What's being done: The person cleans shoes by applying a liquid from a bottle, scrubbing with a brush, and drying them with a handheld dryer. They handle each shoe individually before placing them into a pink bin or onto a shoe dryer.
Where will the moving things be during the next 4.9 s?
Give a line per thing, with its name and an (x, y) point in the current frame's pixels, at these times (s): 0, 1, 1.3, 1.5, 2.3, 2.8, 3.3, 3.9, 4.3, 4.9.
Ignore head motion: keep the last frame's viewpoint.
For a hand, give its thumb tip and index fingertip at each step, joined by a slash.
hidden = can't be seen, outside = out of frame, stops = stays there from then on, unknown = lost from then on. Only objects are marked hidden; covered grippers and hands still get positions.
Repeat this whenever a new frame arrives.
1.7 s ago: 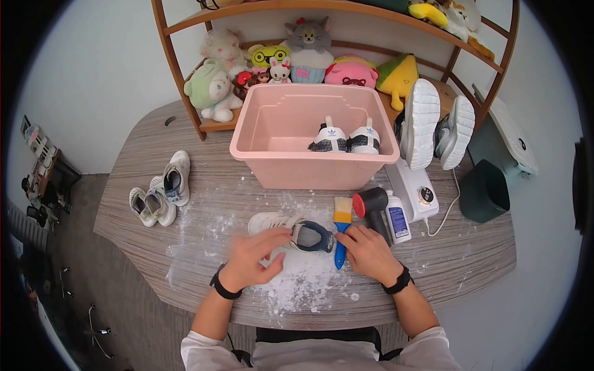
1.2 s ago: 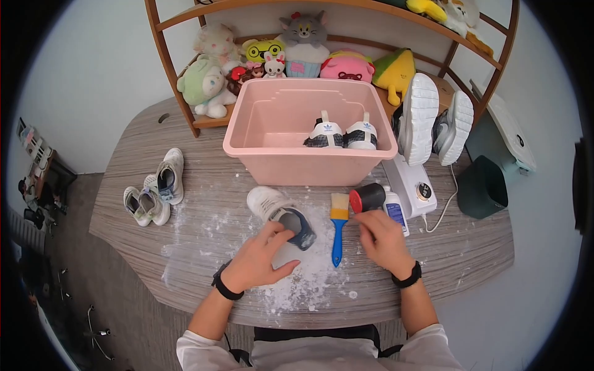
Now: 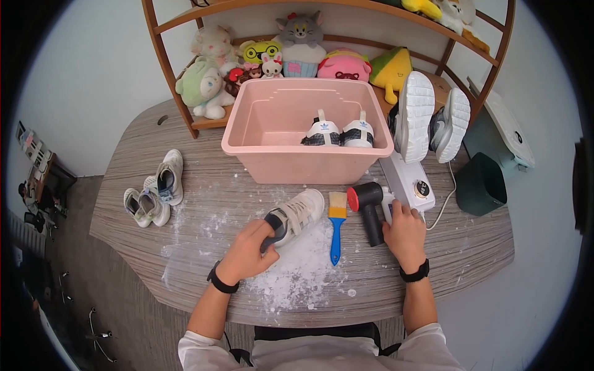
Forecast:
white sneaker with navy heel: (294, 218) (294, 219) (298, 223) (299, 224) (300, 229) (297, 229) (295, 227) (293, 226) (295, 228) (301, 232)
white bottle with blue label: (390, 206) (378, 211) (360, 225) (355, 230) (364, 217) (362, 222) (363, 211) (349, 236) (352, 233) (354, 236)
left hand: (271, 247)/(270, 237) (283, 249)/(268, 240) (285, 250)/(270, 243) (285, 251)/(271, 245) (284, 253)/(276, 247) (277, 242)/(271, 236) (274, 236)/(271, 227) (274, 236)/(267, 234) (280, 250)/(268, 242) (286, 274)/(282, 255)
right hand: (388, 225)/(396, 207) (376, 220)/(391, 204) (354, 235)/(369, 215) (346, 241)/(362, 219) (356, 221)/(363, 206) (353, 226)/(360, 211) (357, 213)/(360, 201) (340, 242)/(348, 221) (341, 241)/(350, 220) (343, 241)/(353, 222)

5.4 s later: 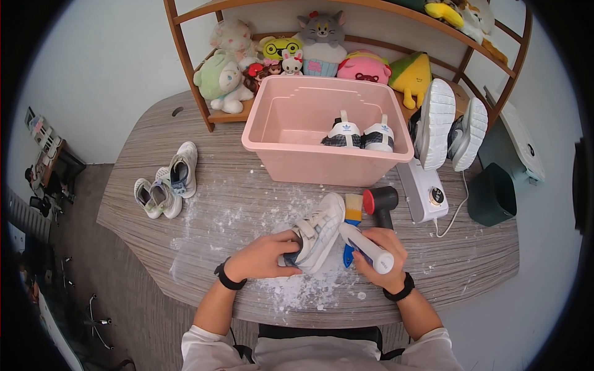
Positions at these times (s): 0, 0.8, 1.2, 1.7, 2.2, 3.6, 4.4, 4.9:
white sneaker with navy heel: (316, 233) (317, 232) (317, 231) (316, 224) (317, 224) (286, 234) (281, 241) (291, 237)
white bottle with blue label: (367, 248) (358, 267) (362, 257) (355, 264) (351, 272) (361, 263) (351, 250) (363, 243)
left hand: (298, 274)/(294, 257) (300, 274)/(290, 258) (300, 273)/(295, 257) (301, 267)/(295, 252) (301, 267)/(295, 250) (303, 263)/(289, 254) (308, 261)/(307, 239) (294, 256)/(302, 225)
right hand: (353, 253)/(363, 235) (344, 273)/(351, 254) (347, 261)/(357, 243) (340, 272)/(348, 252) (337, 282)/(342, 261) (350, 277)/(356, 251) (339, 262)/(344, 241) (349, 252)/(356, 232)

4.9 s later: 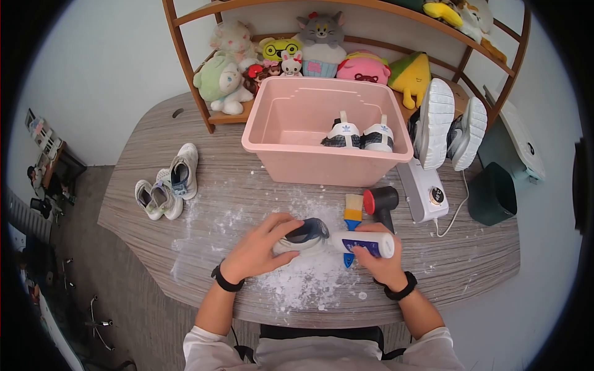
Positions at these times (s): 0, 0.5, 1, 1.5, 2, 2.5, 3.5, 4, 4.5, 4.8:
white bottle with blue label: (363, 243) (354, 250) (341, 263) (352, 245) (350, 251) (352, 256) (345, 284) (323, 315) (344, 275) (345, 265)
left hand: (294, 256)/(302, 226) (295, 247)/(294, 213) (294, 246)/(292, 213) (300, 250)/(297, 221) (300, 245)/(291, 225) (299, 242)/(289, 222) (299, 242)/(282, 232) (299, 241)/(282, 231) (297, 241)/(282, 229) (293, 249)/(288, 227)
right hand: (350, 253)/(356, 233) (341, 259)/(349, 237) (331, 269)/(336, 247) (338, 255)/(347, 232) (338, 263)/(343, 240) (341, 270)/(344, 246) (333, 298)/(334, 274) (329, 310)/(315, 305) (331, 286)/(337, 262) (333, 277)/(339, 253)

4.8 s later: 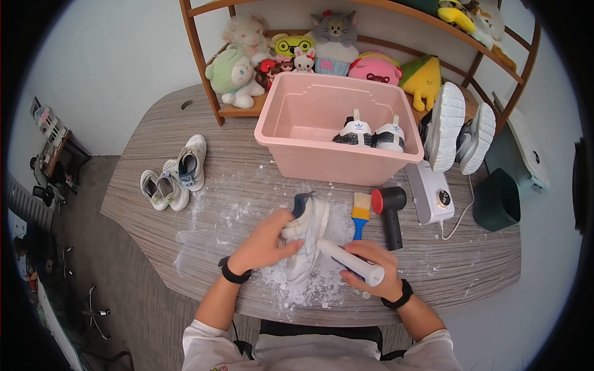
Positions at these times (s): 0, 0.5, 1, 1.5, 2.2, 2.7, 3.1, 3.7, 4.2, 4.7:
white sneaker with navy heel: (305, 237) (308, 238) (311, 243) (303, 225) (302, 224) (302, 216) (307, 222) (309, 221) (315, 220) (322, 216)
white bottle with blue label: (353, 262) (356, 256) (378, 247) (417, 215) (411, 216) (410, 218) (409, 221) (411, 215) stops
black and red handheld dryer: (390, 209) (390, 209) (390, 209) (390, 209) (390, 209) (390, 209) (390, 209) (390, 205) (386, 204) (357, 236)
left hand: (300, 245)/(297, 222) (301, 250)/(303, 225) (300, 262)/(300, 245) (286, 250)/(281, 242) (292, 244)/(294, 242) (288, 238)/(292, 237) (288, 240)/(293, 241) (322, 270)/(313, 250) (315, 257)/(304, 246) (311, 249)/(297, 244)
right hand: (339, 274)/(347, 250) (341, 267)/(351, 243) (361, 258)/(375, 233) (404, 221)/(419, 202) (417, 227)/(409, 205) (417, 228)/(407, 209) (417, 227)/(413, 212) (374, 229)/(392, 207) (384, 227)/(400, 205) (359, 256)/(367, 234)

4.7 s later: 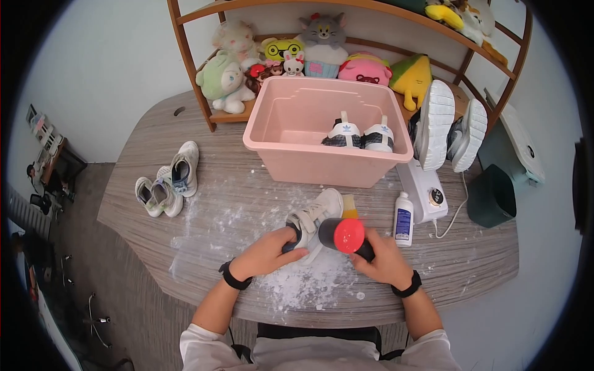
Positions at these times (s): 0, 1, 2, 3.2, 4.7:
white sneaker with navy heel: (313, 219) (308, 223) (308, 229) (312, 233) (322, 234)
black and red handheld dryer: (346, 237) (317, 272) (357, 220) (366, 205) (375, 211)
left hand: (303, 251)/(289, 246) (300, 244)/(287, 246) (300, 244)/(284, 241) (301, 249)/(281, 246) (298, 250)/(310, 244)
right hand: (351, 257)/(358, 235) (333, 283)/(331, 261) (357, 240)/(366, 223) (369, 221)/(371, 218) (383, 219)/(380, 227)

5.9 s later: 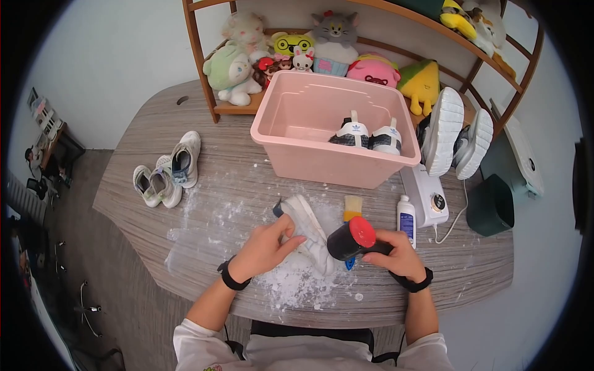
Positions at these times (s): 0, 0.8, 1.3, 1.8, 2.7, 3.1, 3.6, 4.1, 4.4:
white sneaker with navy heel: (304, 234) (303, 245) (304, 246) (304, 246) (303, 246) (301, 244) (302, 243) (314, 245) (316, 247)
black and red handheld dryer: (355, 240) (345, 233) (346, 223) (345, 234) (345, 246) (341, 236) (349, 217) (363, 212) (368, 215)
left hand: (303, 241)/(285, 238) (301, 243)/(290, 237) (304, 243)/(303, 229) (303, 243)/(309, 228) (301, 242)/(304, 228) (306, 243)/(303, 226) (305, 246)/(306, 236) (305, 262)/(308, 258) (307, 264)/(308, 259)
right hand: (363, 262)/(361, 238) (356, 258)/(355, 232) (360, 246)/(359, 228) (357, 257)/(358, 235) (360, 267)/(357, 244) (353, 260)/(352, 235) (356, 242)/(362, 217) (382, 227)/(373, 211) (386, 228)/(375, 215)

